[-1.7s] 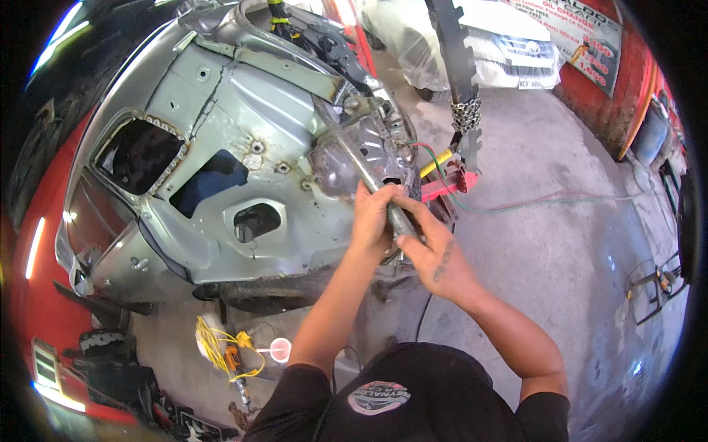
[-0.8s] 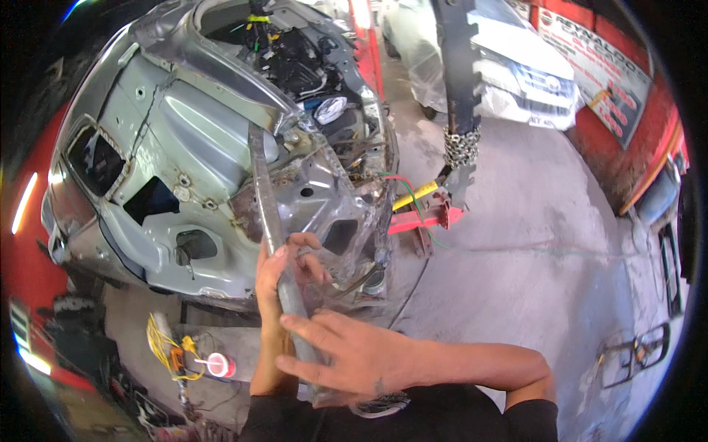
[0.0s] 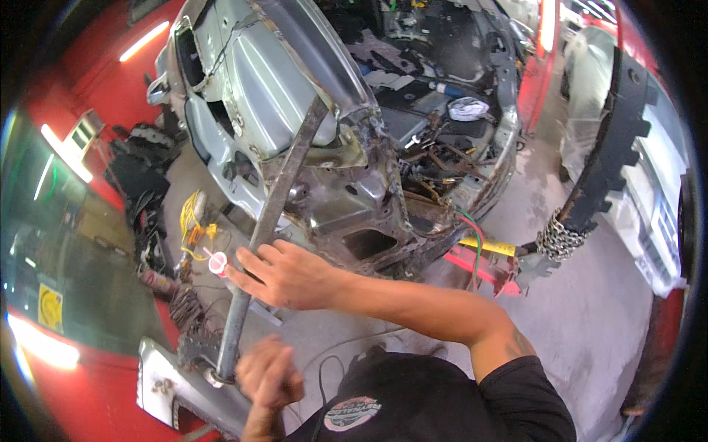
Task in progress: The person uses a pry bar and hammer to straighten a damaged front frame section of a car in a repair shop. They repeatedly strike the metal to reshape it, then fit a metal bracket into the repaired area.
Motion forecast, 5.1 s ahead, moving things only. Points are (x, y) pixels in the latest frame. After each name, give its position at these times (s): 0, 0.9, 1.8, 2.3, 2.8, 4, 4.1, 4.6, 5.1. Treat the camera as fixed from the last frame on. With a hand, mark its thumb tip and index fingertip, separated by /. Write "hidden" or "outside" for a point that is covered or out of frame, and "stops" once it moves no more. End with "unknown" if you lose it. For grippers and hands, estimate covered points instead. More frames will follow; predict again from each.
long flat steel pry bar: (269, 219) (254, 188) (233, 194) (234, 199) (237, 197) (239, 194) (243, 189) (239, 198) (248, 182)
left hand: (293, 367)/(287, 346) (206, 292)/(193, 270) (189, 281)/(179, 274) (194, 285)/(184, 286) (200, 281)/(185, 291) (198, 278)/(181, 289) (196, 274)/(180, 285) (202, 284)/(184, 298) (202, 268)/(184, 281)
right hand: (263, 283)/(235, 265) (322, 273)/(304, 259) (383, 171)/(382, 149) (386, 168)/(382, 149) (387, 171)/(380, 152) (389, 169)/(380, 148) (391, 171)/(381, 150) (468, 153)/(461, 140) (559, 228)/(568, 182)

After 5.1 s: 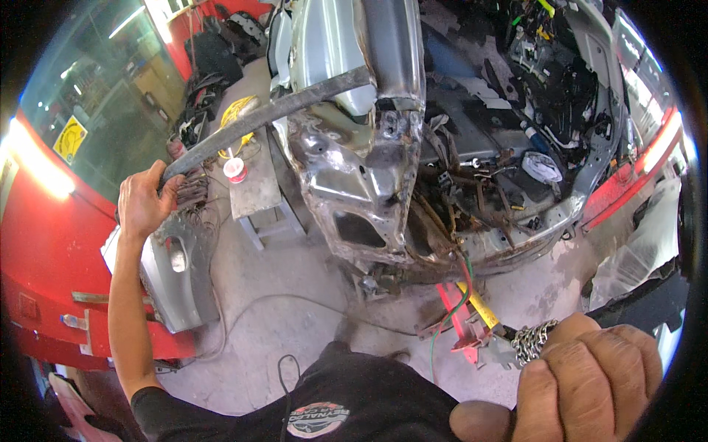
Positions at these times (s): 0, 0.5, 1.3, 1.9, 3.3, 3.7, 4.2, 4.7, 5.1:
long flat steel pry bar: (258, 118) (252, 122) (214, 125) (207, 122) (140, 178) (151, 176) (167, 175) (184, 173) (252, 126)
ball-peen hammer with black handle: hidden hidden hidden hidden (482, 140) (482, 140) (482, 141) (492, 143) (546, 179)
left hand: (178, 178)/(159, 182) (178, 180)/(159, 185) (157, 185)/(143, 187) (146, 182)/(140, 180) (117, 212)/(112, 210) (117, 217)/(116, 205) (126, 215)/(121, 207) (134, 213)/(133, 204) (159, 198)/(156, 160)
right hand: (481, 390)/(539, 355) (494, 397)/(539, 378) (568, 281)/(578, 281) (414, 237)/(423, 235) (490, 172)/(488, 168) (486, 150)/(492, 149) (489, 147)/(496, 152) (513, 148)/(515, 151) (573, 175)/(582, 173)

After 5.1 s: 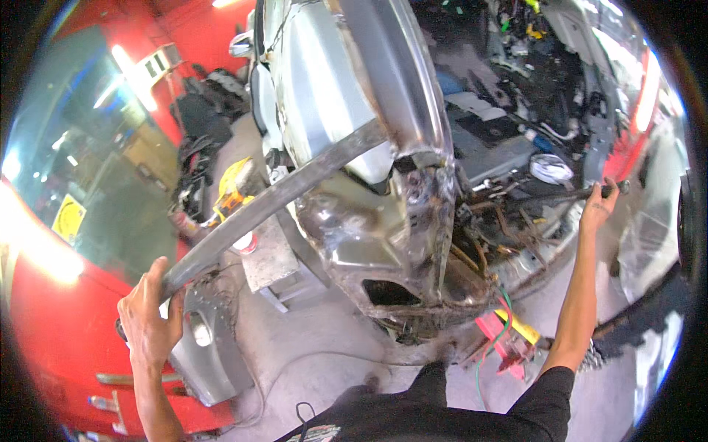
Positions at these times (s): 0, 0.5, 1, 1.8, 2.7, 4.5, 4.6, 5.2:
long flat steel pry bar: (265, 204) (192, 217) (183, 209) (209, 203) (213, 201) (257, 165) (259, 160) (239, 167)
ball-peen hammer with black handle: (575, 196) (497, 440) (145, 429) (78, 349) (92, 334) (422, 400) (427, 393) (451, 367)
left hand: (175, 297)/(162, 258) (157, 252)/(163, 215) (182, 223)/(186, 194) (208, 212)/(211, 200) (215, 213)/(217, 194) (188, 210)/(173, 205) (189, 208)/(175, 203) (178, 215)/(170, 212)
right hand: (599, 183)/(606, 178) (557, 374)/(607, 322) (181, 427)/(158, 401) (109, 354)/(81, 322) (126, 340)/(109, 308) (413, 412)/(422, 407) (414, 408)/(423, 403) (441, 383)/(446, 366)

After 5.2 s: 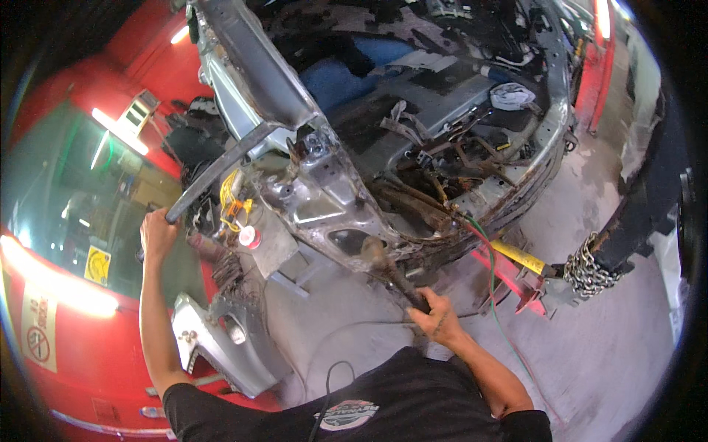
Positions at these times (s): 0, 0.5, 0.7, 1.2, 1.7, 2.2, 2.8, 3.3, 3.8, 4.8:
ball-peen hammer with black handle: (410, 292) (450, 269) (442, 277) (384, 269) (370, 232) (367, 229) (364, 252) (363, 246) (371, 238) (369, 207)
right hand: (411, 311)/(416, 295) (442, 285)/(443, 281) (434, 290)/(434, 279) (381, 287)/(378, 263) (365, 262)/(361, 238) (364, 258)/(359, 235) (359, 262)/(353, 241) (359, 257)/(352, 233) (368, 254)/(362, 226) (365, 217)/(372, 198)

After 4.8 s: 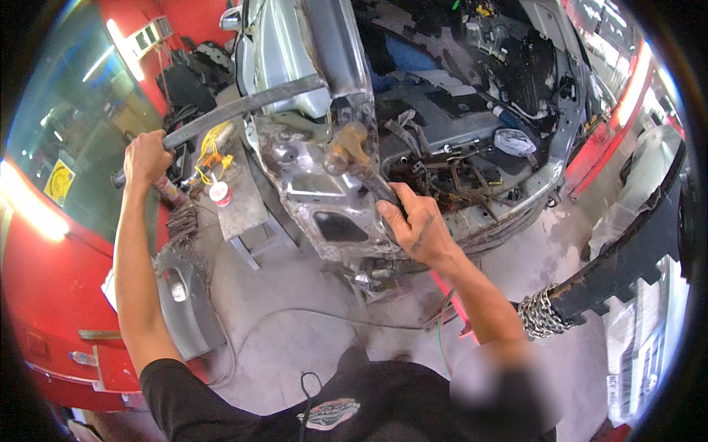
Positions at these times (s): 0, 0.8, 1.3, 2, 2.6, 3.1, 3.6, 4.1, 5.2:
long flat steel pry bar: (227, 112) (217, 112) (225, 106) (216, 109) (218, 109) (219, 106) (212, 108) (205, 108) (207, 105)
ball-peen hammer with black handle: (387, 197) (374, 198) (359, 274) (334, 268) (343, 269) (338, 279) (342, 274) (350, 272) (367, 255)
right hand: (382, 205)/(390, 189) (375, 209)/(386, 202) (345, 285)/(344, 268) (334, 273)/(326, 245) (342, 271)/(333, 247) (335, 285)/(327, 259) (342, 277)/(335, 255) (349, 278)/(343, 258) (359, 267)/(358, 242)

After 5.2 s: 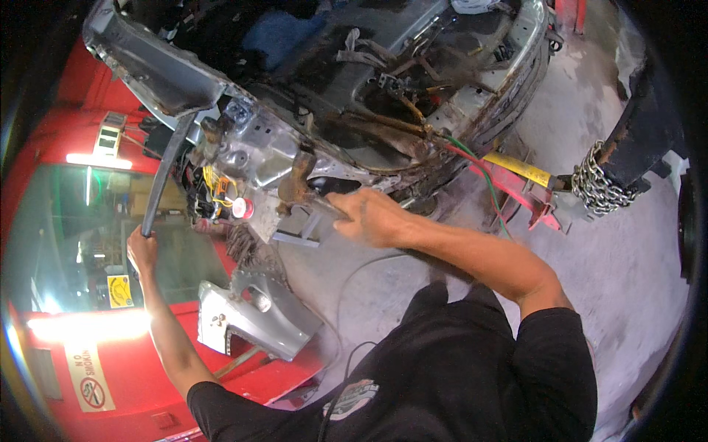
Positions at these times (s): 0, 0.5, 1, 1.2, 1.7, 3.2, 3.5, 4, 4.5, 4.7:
ball-peen hammer with black handle: (345, 212) (361, 227) (365, 240) (367, 224) (381, 220) (420, 236) (429, 236) (431, 239) (387, 189) (420, 178)
right hand: (340, 229)/(331, 204) (353, 238)/(345, 217) (359, 253)/(351, 227) (364, 243)/(355, 221) (375, 230)/(372, 212) (404, 242)/(403, 216) (413, 241)/(411, 215) (419, 247)/(419, 222) (377, 203)/(371, 170) (404, 218)/(408, 194)

